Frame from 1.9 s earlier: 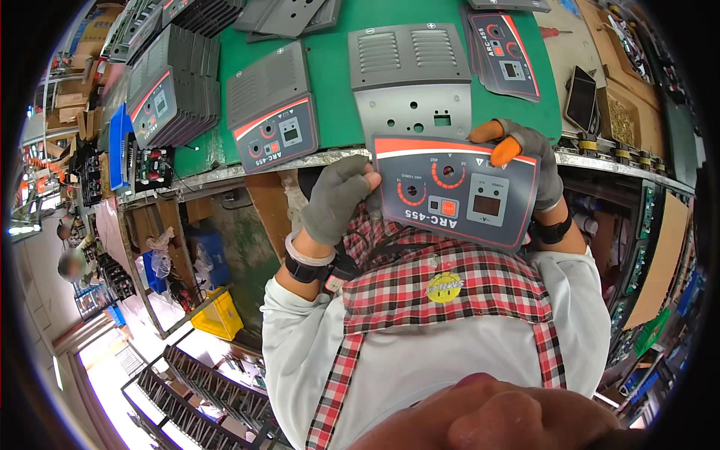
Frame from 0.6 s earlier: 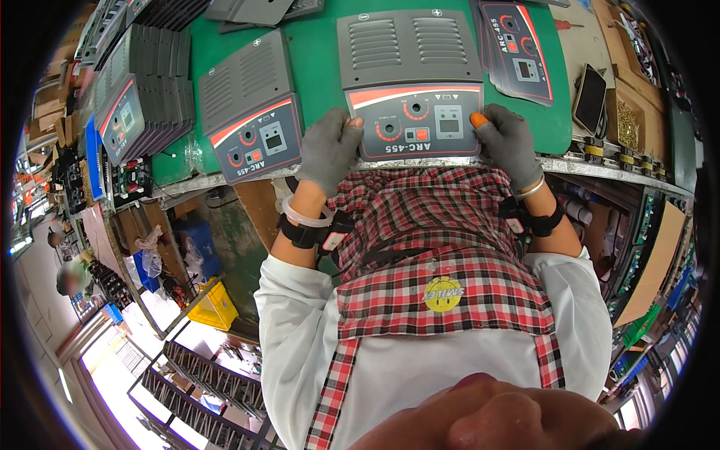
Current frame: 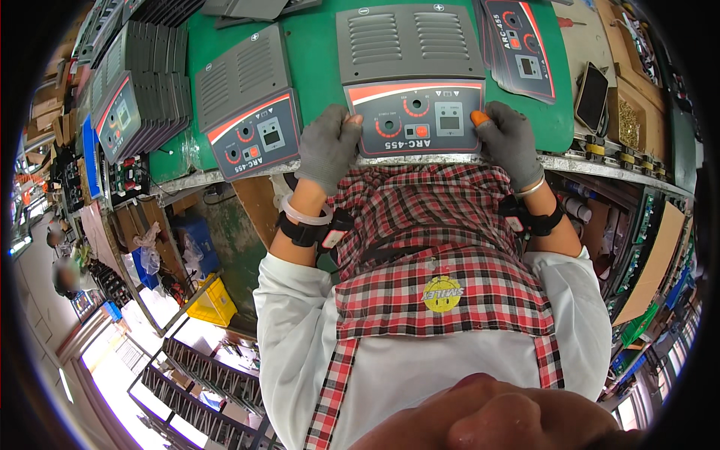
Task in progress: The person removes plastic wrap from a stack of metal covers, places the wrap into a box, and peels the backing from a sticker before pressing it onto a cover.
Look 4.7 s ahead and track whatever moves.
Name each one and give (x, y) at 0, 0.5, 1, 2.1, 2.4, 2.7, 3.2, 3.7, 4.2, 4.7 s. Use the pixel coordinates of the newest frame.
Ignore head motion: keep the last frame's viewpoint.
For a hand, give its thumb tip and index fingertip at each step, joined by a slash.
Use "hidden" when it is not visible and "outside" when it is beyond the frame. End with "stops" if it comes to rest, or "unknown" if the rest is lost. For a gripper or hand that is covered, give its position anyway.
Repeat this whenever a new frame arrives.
ARC-455 panel sticker: (415, 118) (417, 118) (419, 121) (417, 119) (416, 118) (417, 119) (422, 114) (302, 134) (271, 122) (260, 127)
gray vented metal cover: (412, 80) (412, 80) (412, 80) (412, 80) (412, 80) (412, 80) (412, 77) (277, 101) (260, 94) (257, 93)
gray vented metal cover: (245, 7) (245, 7) (245, 7) (245, 7) (245, 7) (245, 7) (245, 7) (245, 7) (245, 7) outside
left hand: (359, 116)/(346, 128) (361, 117)/(346, 125) (364, 120)/(350, 128) (363, 117)/(347, 123) (360, 118)/(346, 124) (360, 117)/(347, 124) (368, 110)/(341, 107) (245, 136)/(229, 124) (229, 121)/(224, 114) (319, 131)/(315, 114)
right hand: (478, 122)/(483, 118) (481, 123)/(485, 121) (480, 122)/(488, 128) (479, 122)/(484, 117) (477, 122)/(484, 116) (478, 123)/(483, 116) (481, 112)/(496, 101) (375, 116)/(374, 77) (319, 104)/(324, 76) outside

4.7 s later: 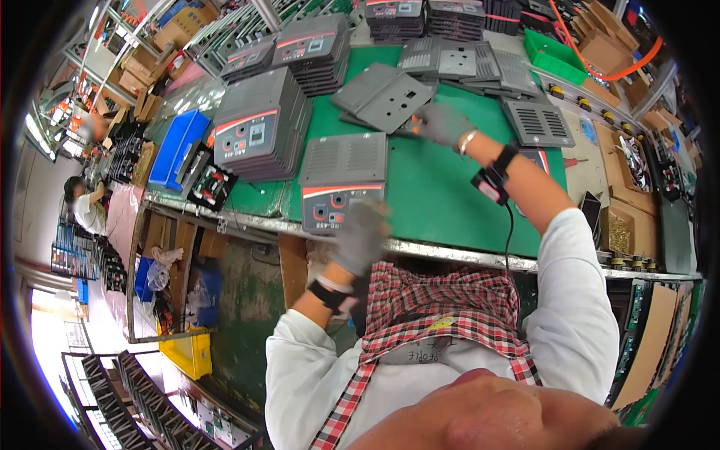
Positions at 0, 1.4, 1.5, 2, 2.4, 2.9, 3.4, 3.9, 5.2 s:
gray vented metal cover: (382, 97) (469, 178) (458, 192) (452, 190) (459, 181) stops
ARC-455 panel sticker: (538, 163) (538, 163) (538, 163) (538, 163) (532, 182) (534, 184) (548, 178) (457, 214) (464, 208)
left hand: (381, 225)/(384, 211) (387, 196)/(400, 191) (405, 211)/(402, 197) (410, 216)/(399, 194) (423, 243)/(428, 208) (419, 239)/(428, 210) (444, 242)/(442, 215) (466, 252)/(454, 252) (438, 247)/(437, 243)
right hand: (415, 129)/(419, 120) (460, 237)/(454, 206) (454, 245)/(448, 218) (539, 192)/(555, 184) (535, 197)/(548, 195) (539, 201)/(555, 195) (567, 191)/(568, 186) (468, 227)/(462, 212) (504, 230)/(450, 229)

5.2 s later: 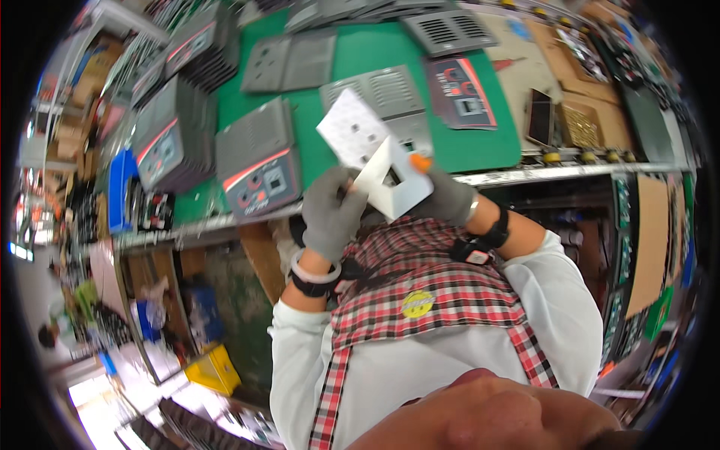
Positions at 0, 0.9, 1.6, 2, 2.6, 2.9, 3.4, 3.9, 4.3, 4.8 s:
ARC-455 panel sticker: (366, 141) (381, 157) (385, 166) (387, 142) (383, 135) (367, 152) (381, 210) (395, 173) (385, 150) (389, 158)
white sticker backing paper: (380, 166) (372, 153) (327, 176) (262, 258) (278, 262) (277, 250) stops
left hand: (357, 190)/(356, 187) (382, 194)/(372, 181) (278, 190)/(283, 184) (253, 286)/(256, 290) (303, 258)/(296, 260) (312, 219)/(324, 224) (316, 217)/(343, 224) (344, 199)/(350, 201) (337, 181)/(341, 187) (349, 177)/(346, 188)
right hand: (420, 151)/(364, 167) (397, 200)/(374, 154) (427, 174)/(412, 173) (451, 143)/(442, 139) (452, 142)/(443, 138) (443, 156)/(431, 146) (451, 197)/(435, 188) (455, 155)/(441, 132) (460, 136)/(451, 141) (443, 155)/(449, 154)

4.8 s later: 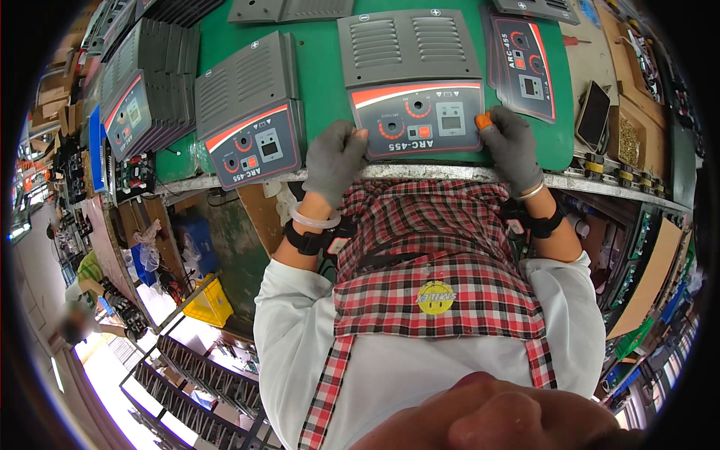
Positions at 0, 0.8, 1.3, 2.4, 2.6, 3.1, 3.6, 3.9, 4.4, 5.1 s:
right hand: (481, 124)/(486, 123) (483, 139)/(490, 133) (483, 138)/(488, 132) (479, 136)/(485, 128) (479, 134)/(485, 126) (477, 132)/(483, 125) (476, 132)/(482, 123) (476, 130)/(483, 123) (476, 133)/(483, 126) (480, 144)/(488, 135)

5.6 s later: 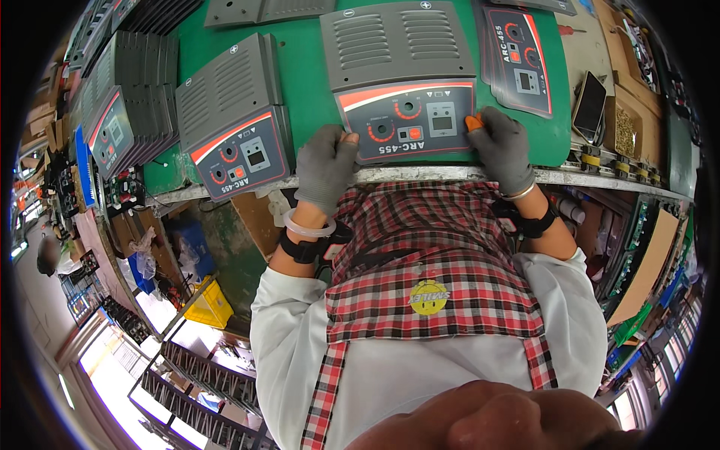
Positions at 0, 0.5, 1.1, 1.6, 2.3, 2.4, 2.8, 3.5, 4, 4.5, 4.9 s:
gray vented metal cover: (402, 80) (402, 80) (398, 78) (411, 92) (416, 101) (417, 101) (427, 98) (429, 96) (428, 98) (428, 107) (304, 135)
ARC-455 panel sticker: (407, 120) (406, 121) (405, 120) (412, 144) (414, 157) (416, 161) (424, 170) (427, 168) (427, 166) (427, 170) (315, 210)
left hand: (354, 137)/(346, 147) (353, 136)/(345, 144) (356, 129)/(347, 137) (365, 134)/(360, 143) (361, 143)/(360, 151) (358, 143)/(356, 153) (358, 144)/(356, 154) (359, 149)/(353, 163) (361, 149)/(347, 162) (365, 152)/(345, 161) (274, 153)/(269, 140)
right hand: (471, 129)/(478, 119) (470, 127)/(479, 118) (471, 109)/(484, 95) (463, 103)/(446, 91) (472, 106)/(457, 90) (477, 110)/(462, 92) (500, 122)/(482, 96) (507, 114)/(488, 94) (508, 109)/(488, 99) (502, 112)/(482, 99) (407, 114)/(392, 84)

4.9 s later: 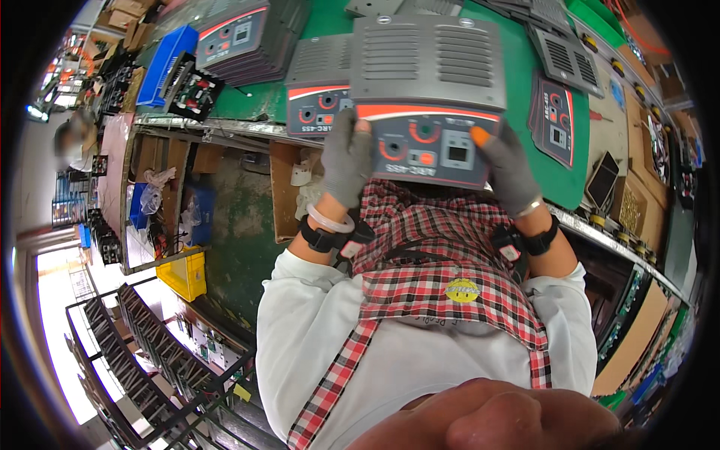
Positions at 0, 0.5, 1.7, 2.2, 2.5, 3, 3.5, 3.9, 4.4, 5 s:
gray vented metal cover: (425, 102) (339, 82) (344, 66) stops
ARC-455 panel sticker: (424, 145) (335, 111) (339, 94) stops
gray vented metal cover: (399, 6) (399, 6) (414, 6) outside (564, 94) (476, 111) stops
ARC-455 panel sticker: (554, 120) (554, 120) (554, 120) (554, 120) (554, 120) (552, 121) (569, 122) (467, 122) (430, 121) (422, 123)
left hand: (366, 125)/(361, 117) (294, 96)/(290, 96) (352, 111)/(341, 89) (401, 122)/(397, 86) (460, 114)/(451, 55) (428, 106)/(424, 91) (438, 131)/(422, 95) (480, 181)/(469, 171) (474, 189)/(465, 188) (474, 192)/(467, 186)
right hand: (484, 131)/(474, 113) (372, 96)/(393, 89) (446, 48)/(445, 40) outside (594, 38)/(577, 28) (553, 131)/(571, 136) (583, 130)/(590, 119) (491, 135)/(482, 113) (492, 152)/(448, 174) (454, 163)/(439, 156)

